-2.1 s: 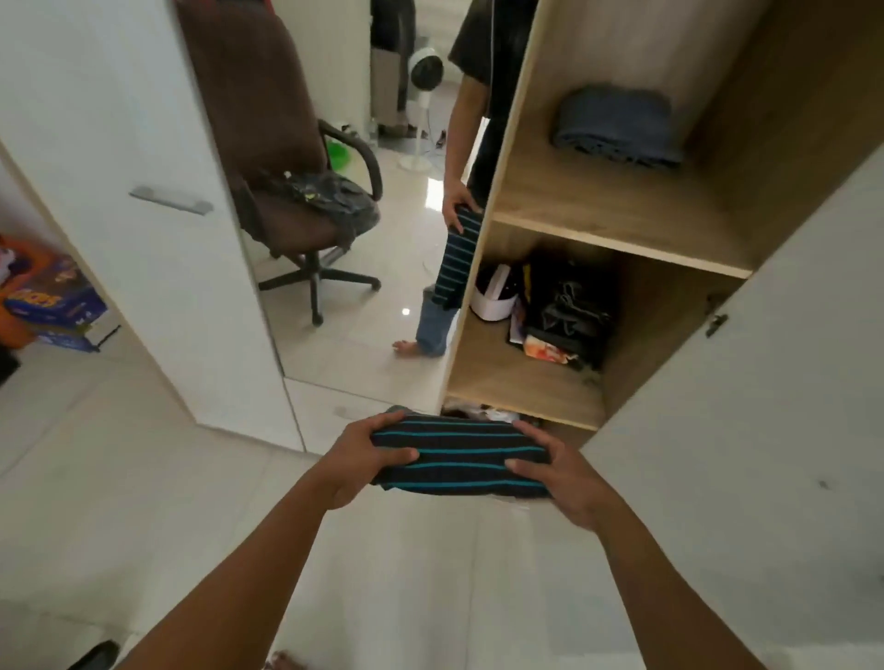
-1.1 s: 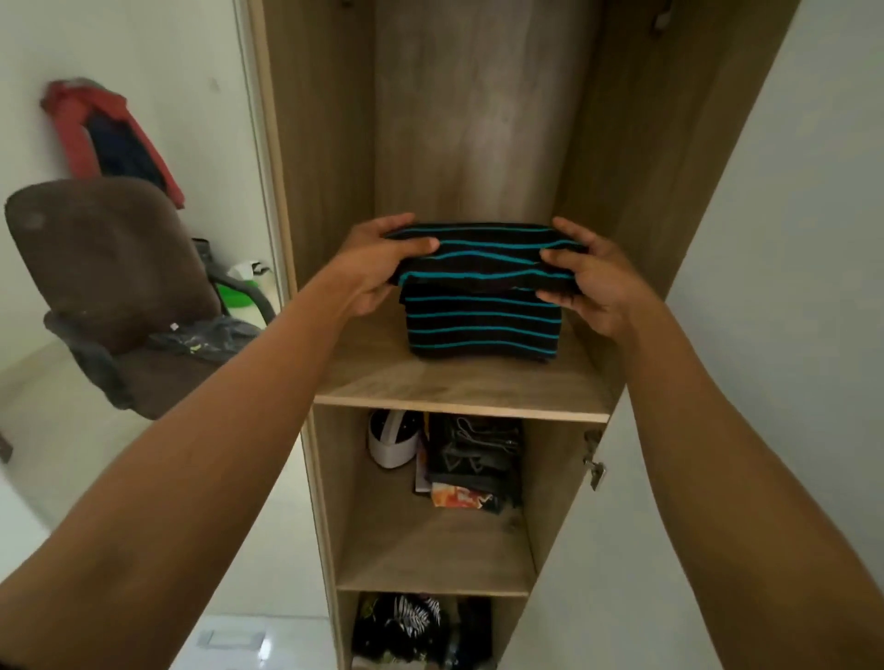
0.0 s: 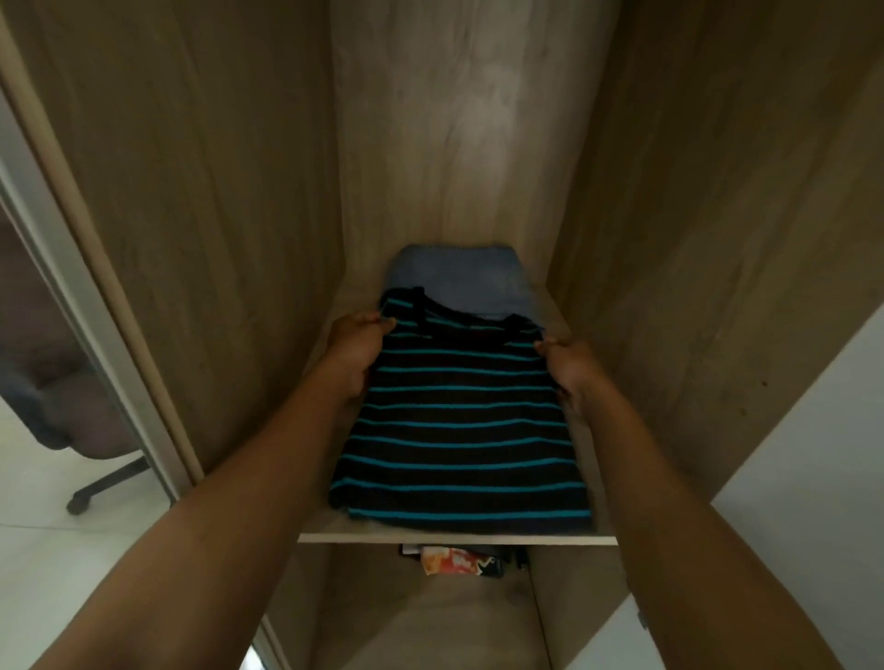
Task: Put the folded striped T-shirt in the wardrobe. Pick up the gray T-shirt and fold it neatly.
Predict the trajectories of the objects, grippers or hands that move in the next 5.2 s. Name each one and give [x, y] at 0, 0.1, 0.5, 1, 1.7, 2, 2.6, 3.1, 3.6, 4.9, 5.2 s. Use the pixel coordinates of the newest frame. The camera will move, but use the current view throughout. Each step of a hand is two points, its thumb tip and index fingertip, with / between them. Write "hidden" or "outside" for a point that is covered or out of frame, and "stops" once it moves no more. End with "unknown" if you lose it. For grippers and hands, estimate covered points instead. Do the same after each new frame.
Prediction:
black T-shirt with teal stripes: [460, 419] [460, 421] [460, 428] [462, 409] [434, 396] [434, 396] [434, 396] hidden hidden hidden hidden
left hand: [397, 322]/[394, 324] [396, 330]/[395, 334] [405, 341]/[394, 331] [459, 444]/[432, 395] [448, 490]/[414, 434] [439, 573]/[408, 495] unknown
right hand: [535, 351]/[528, 366] [538, 357]/[531, 366] [522, 354]/[521, 352] [483, 439]/[508, 402] [509, 485]/[517, 468] [501, 555]/[500, 507] outside unknown

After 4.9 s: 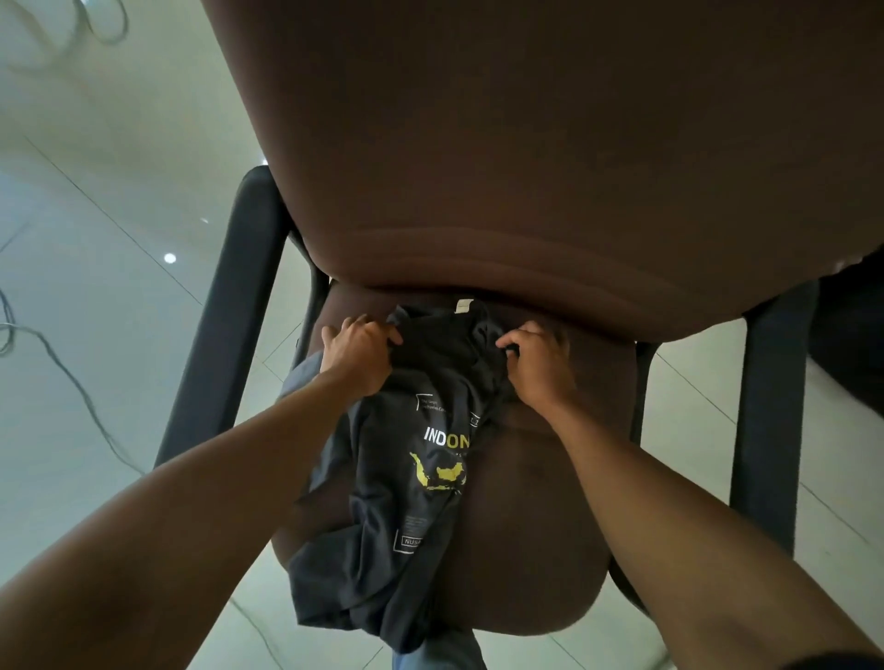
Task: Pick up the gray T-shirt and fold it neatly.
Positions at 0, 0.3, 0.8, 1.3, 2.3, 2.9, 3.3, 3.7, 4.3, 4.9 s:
gray Indonesia print T-shirt: [407, 463] [407, 468] [431, 504] outside hidden hidden hidden hidden hidden hidden
left hand: [385, 348]/[403, 337] [385, 354]/[407, 355] [352, 354]/[391, 373] unknown
right hand: [513, 353]/[497, 346] [523, 383]/[503, 386] [624, 501]/[595, 486] unknown

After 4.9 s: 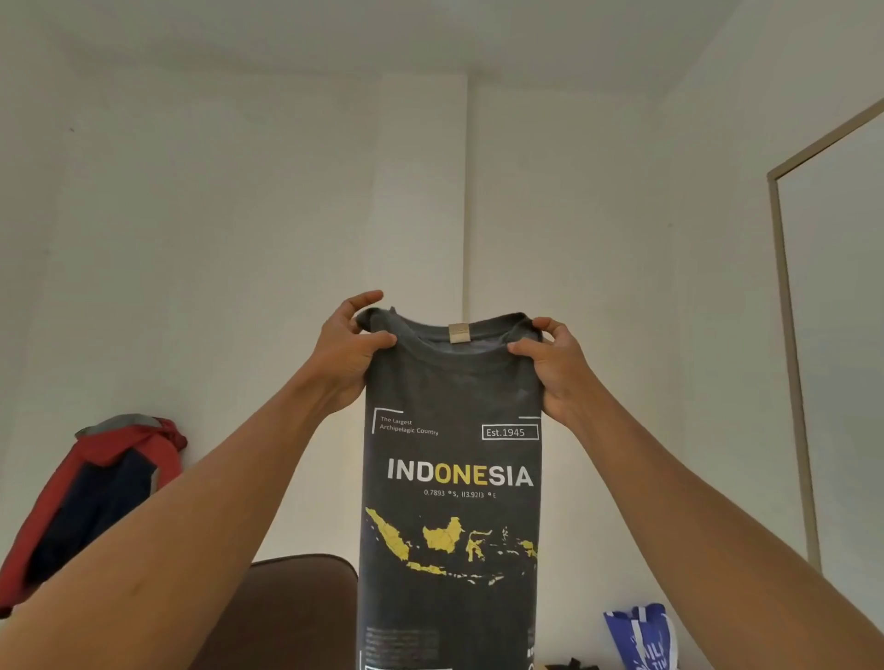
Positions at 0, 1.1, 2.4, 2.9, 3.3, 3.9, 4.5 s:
gray Indonesia print T-shirt: [450, 504] [440, 547] outside outside outside outside outside
left hand: [396, 338]/[386, 299] [390, 378]/[406, 361] [271, 575]/[278, 580] outside outside outside outside
right hand: [505, 347]/[524, 322] [490, 366]/[479, 363] [327, 569]/[312, 583] outside outside outside outside

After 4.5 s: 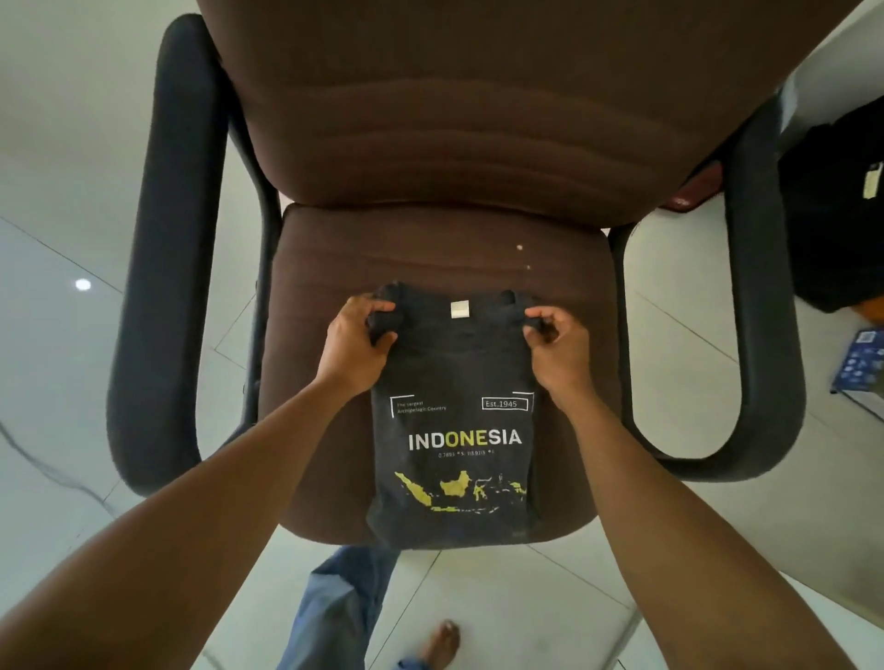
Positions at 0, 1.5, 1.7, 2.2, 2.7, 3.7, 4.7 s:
gray Indonesia print T-shirt: [454, 421] [456, 430] [457, 428] [457, 423] [459, 418] [456, 434] outside
left hand: [392, 338]/[390, 310] [374, 523]/[381, 534] [379, 469]/[367, 463] [388, 344]/[392, 308] [383, 338]/[363, 308] [422, 474]/[414, 439] unknown
right hand: [524, 331]/[524, 314] [535, 513]/[540, 530] [535, 470]/[541, 464] [520, 377]/[512, 346] [517, 362]/[544, 320] [493, 479]/[508, 423] unknown

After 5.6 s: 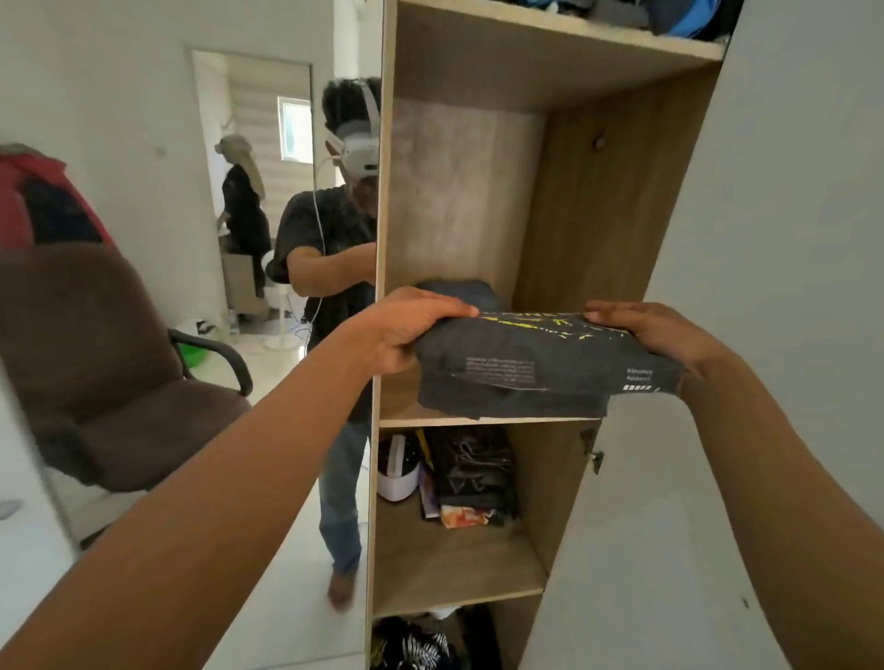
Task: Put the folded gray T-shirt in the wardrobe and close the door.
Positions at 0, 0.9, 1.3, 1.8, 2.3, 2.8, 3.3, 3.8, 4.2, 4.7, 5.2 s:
gray Indonesia print T-shirt: [539, 362] [491, 361] [495, 361] [489, 372] [491, 358] stops
white wardrobe door: [767, 318] [767, 318] [767, 318] [767, 318] [767, 318] [767, 318] [767, 318] [767, 318] [767, 318] [767, 318] outside
left hand: [479, 315]/[475, 316] [461, 369]/[452, 357] [467, 377]/[447, 365] [443, 330]/[433, 317] [466, 355]/[437, 330] [465, 363]/[456, 341] [496, 380]/[466, 357] [499, 406]/[473, 369] [599, 414]/[552, 346] outside outside
right hand: [588, 316]/[581, 312] [521, 359]/[520, 342] [523, 361]/[523, 340] [510, 327]/[508, 315] [527, 345]/[530, 329] [529, 372]/[533, 347] [503, 376]/[507, 355] [523, 386]/[525, 365] [653, 381]/[648, 339] outside outside

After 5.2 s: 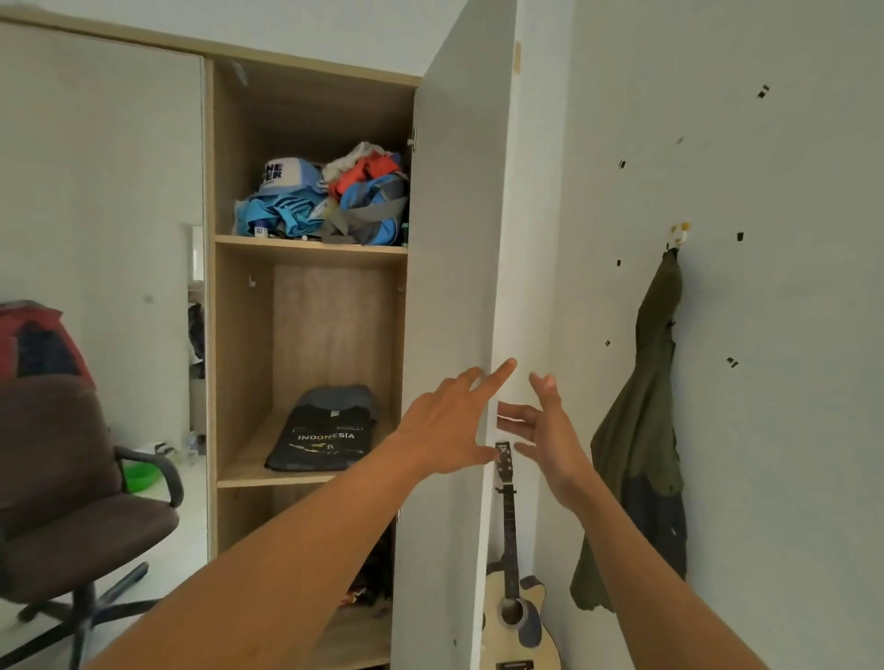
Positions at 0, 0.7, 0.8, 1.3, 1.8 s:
white wardrobe door: [453, 352] [338, 350] [332, 344] [354, 351] [363, 386]
left hand: [504, 448]/[513, 354] [272, 432]/[241, 338] [255, 431]/[225, 343] [247, 495]/[240, 414] [254, 478]/[246, 409]
right hand: [546, 375]/[529, 367] [304, 403]/[323, 373] [296, 408]/[318, 373] [304, 466]/[322, 404] [307, 482]/[327, 416]

